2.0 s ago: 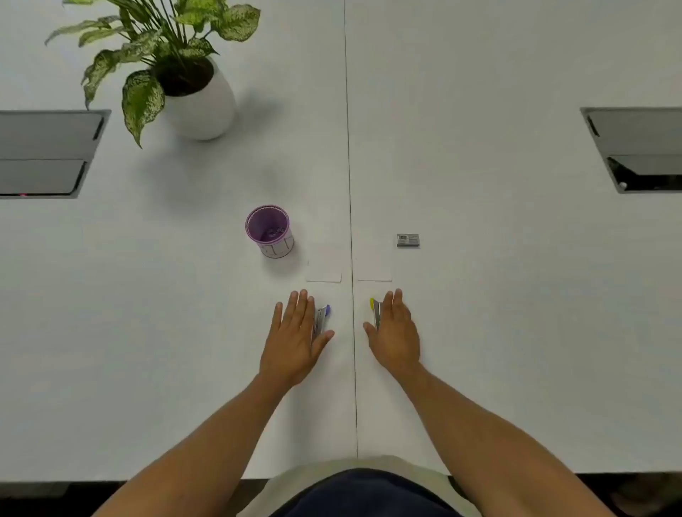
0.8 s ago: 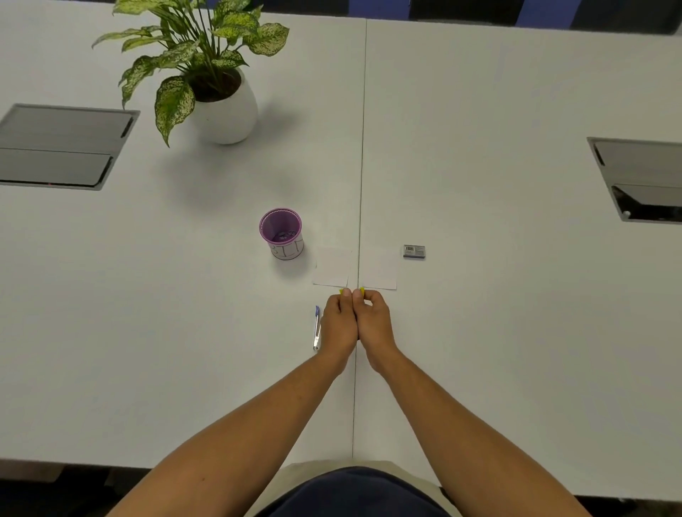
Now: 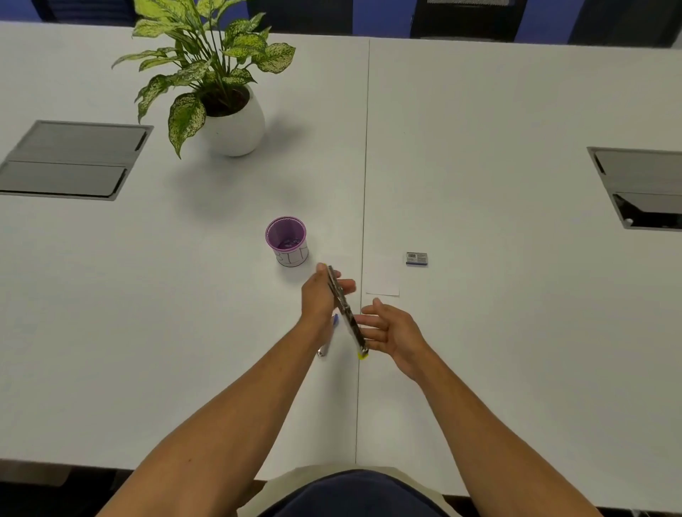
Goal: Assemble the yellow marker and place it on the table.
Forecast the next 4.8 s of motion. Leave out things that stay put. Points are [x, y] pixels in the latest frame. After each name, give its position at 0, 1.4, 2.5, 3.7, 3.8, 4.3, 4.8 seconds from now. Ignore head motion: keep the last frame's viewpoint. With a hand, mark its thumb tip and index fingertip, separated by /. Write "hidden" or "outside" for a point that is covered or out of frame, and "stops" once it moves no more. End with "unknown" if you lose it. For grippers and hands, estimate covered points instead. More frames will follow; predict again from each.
yellow-tipped metal stapler: [347, 312] [364, 322] [373, 334] [376, 344] stops
small gray staple box: [417, 259] [417, 259] [417, 259] [417, 259] [417, 259] [420, 265] [384, 315]
left hand: [319, 266]/[341, 276] [362, 292]/[362, 289] [366, 320]/[371, 321] [373, 336]/[373, 332] [376, 337]/[376, 326] [383, 330]/[376, 310] [376, 329]/[375, 298]
right hand: [373, 302]/[360, 312] [368, 302]/[354, 298] [374, 317]/[364, 313] [425, 287]/[424, 280] [425, 274]/[428, 261] [430, 276]/[428, 263] [391, 325]/[388, 306]

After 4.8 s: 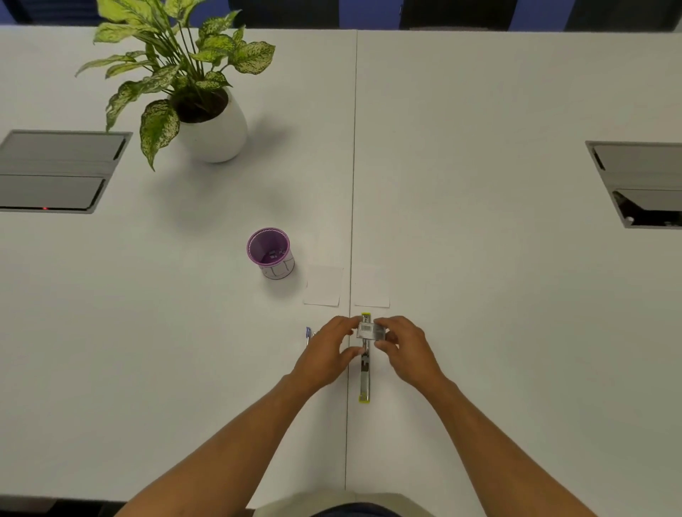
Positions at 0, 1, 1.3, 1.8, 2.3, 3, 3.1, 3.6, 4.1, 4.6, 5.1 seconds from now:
small gray staple box: [371, 332] [364, 341] [369, 339] [374, 339] [377, 340] stops
left hand: [362, 348]/[361, 314] [353, 350]/[350, 330] [354, 349]/[352, 330] [353, 335]/[354, 327] [347, 335]/[355, 329] [356, 338]/[355, 333] [356, 339]/[354, 336] [357, 336]/[358, 338] [330, 327]/[341, 325] [352, 346]/[350, 340] [354, 346]/[352, 339]
right hand: [379, 342]/[376, 322] [370, 340]/[371, 341] [377, 335]/[376, 336] [383, 332]/[381, 333] [385, 333]/[384, 336] stops

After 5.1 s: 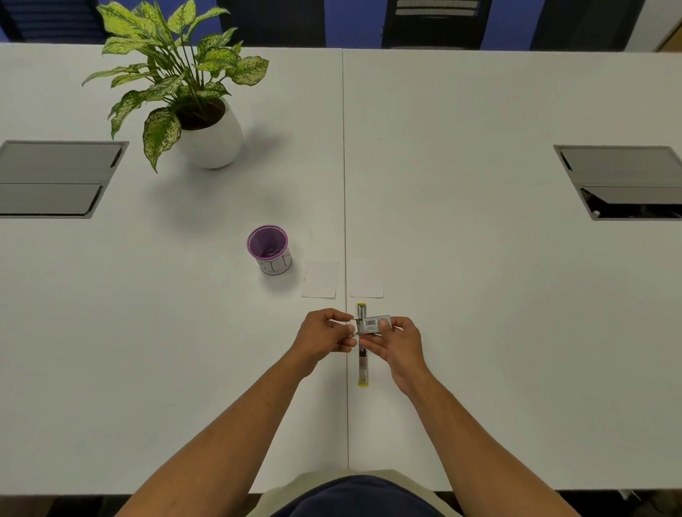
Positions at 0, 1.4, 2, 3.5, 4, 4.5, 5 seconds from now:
small gray staple box: [375, 324] [377, 324] [416, 301] [415, 280] stops
left hand: [353, 328]/[351, 322] [364, 330]/[358, 328] [356, 326]/[360, 321] [344, 313]/[343, 309] [348, 318]/[350, 314] [351, 314]/[353, 313] [352, 311]/[355, 310]
right hand: [381, 321]/[381, 321] [379, 323]/[378, 314] [419, 309]/[421, 294] [370, 347]/[361, 342] [368, 342]/[357, 340] [367, 337]/[358, 336] [366, 335]/[359, 333]

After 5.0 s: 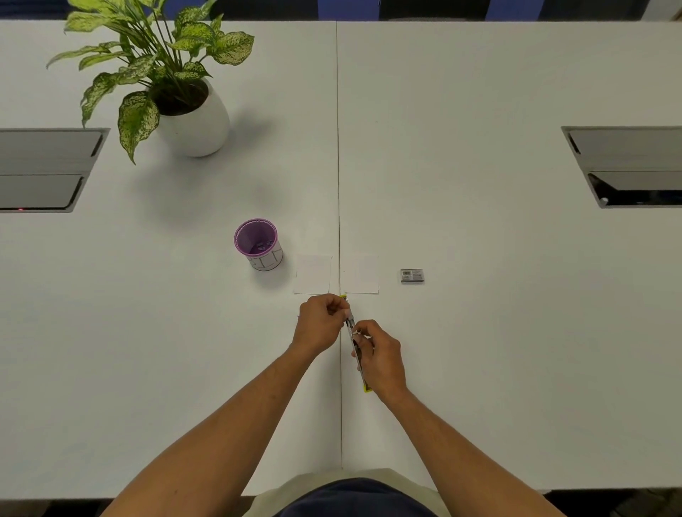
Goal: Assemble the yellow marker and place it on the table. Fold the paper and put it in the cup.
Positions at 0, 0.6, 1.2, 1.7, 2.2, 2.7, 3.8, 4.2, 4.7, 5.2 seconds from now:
yellow-tipped metal stapler: [355, 341] [357, 339] [355, 339] [351, 338] [355, 347] [358, 347] [359, 335] [360, 337] [363, 342] [369, 331]
left hand: [345, 311]/[348, 310] [350, 314]/[349, 308] [351, 323]/[331, 292] [332, 309]/[334, 305] [342, 304]/[342, 300] [341, 304]/[341, 299] [366, 320]/[364, 308] [365, 319]/[361, 315] [365, 313]/[366, 314] [354, 286]/[350, 268]
right hand: [359, 336]/[351, 335] [362, 334]/[353, 332] [357, 335]/[351, 331] [361, 337]/[351, 337] [353, 326]/[354, 326] [352, 330]/[354, 333] [356, 330]/[359, 314] [356, 327]/[358, 318] [356, 327]/[364, 323] [358, 324]/[376, 325]

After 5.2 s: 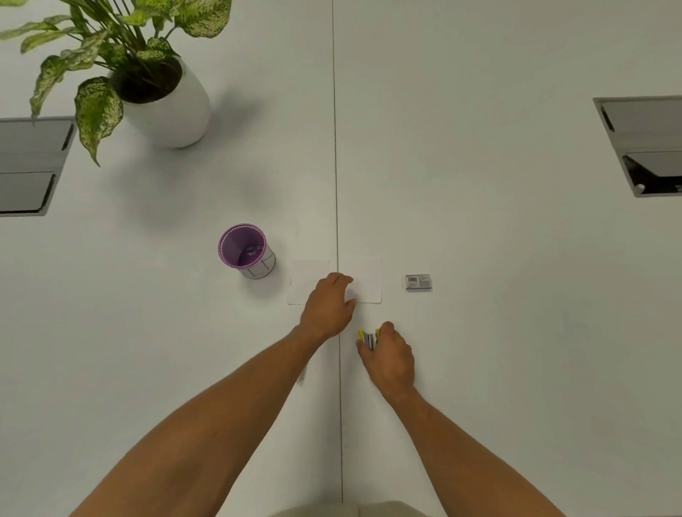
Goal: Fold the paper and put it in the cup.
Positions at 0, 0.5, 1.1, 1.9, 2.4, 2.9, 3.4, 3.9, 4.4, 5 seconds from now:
small white paper: [363, 280] [367, 281] [364, 305] [361, 336] [361, 337] [363, 338] [362, 345] [362, 349] [361, 351] [333, 333]
left hand: [353, 298]/[348, 276] [360, 294]/[358, 267] [365, 300]/[367, 295] [351, 321]/[354, 322] [346, 319]/[348, 322] [353, 321]/[352, 322] [355, 326]/[355, 328] [346, 331]/[360, 333] [347, 339]/[346, 341] [317, 332]/[311, 340]
right hand: [358, 339]/[379, 338] [377, 314]/[383, 301] [373, 298]/[369, 291] [376, 317]/[372, 317] [376, 324]/[372, 316] [377, 324]/[375, 318] [366, 325]/[366, 326] [377, 326]/[368, 333] [372, 333]/[372, 334] [364, 338]/[385, 336]

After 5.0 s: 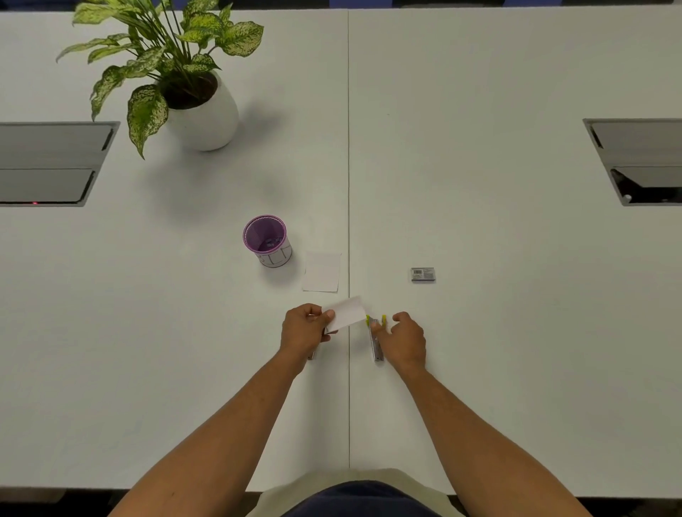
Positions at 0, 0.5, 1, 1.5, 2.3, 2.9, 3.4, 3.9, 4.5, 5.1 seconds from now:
yellow-tipped metal stapler: [377, 338] [377, 330] [370, 324] [373, 327] [376, 323] [366, 325] [368, 326] [364, 326] [367, 329] [393, 330]
small white paper: [345, 313] [345, 306] [352, 301] [351, 304] [351, 300] [361, 307] [362, 307] [362, 305] [369, 306] [347, 307]
left hand: [331, 312]/[325, 320] [329, 307]/[324, 313] [337, 299]/[335, 301] [338, 302]/[336, 303] [336, 297]/[336, 299] [349, 304]/[347, 307] [350, 301]/[349, 306] [366, 305]/[368, 305] [362, 305]/[374, 315] [335, 298]/[345, 301]
right hand: [373, 320]/[392, 322] [370, 330]/[376, 319] [365, 325]/[362, 315] [370, 325]/[366, 318] [372, 322]/[370, 313] [360, 324]/[356, 322] [361, 325]/[359, 321] [358, 323]/[356, 321] [362, 329]/[359, 324] [386, 333]/[394, 336]

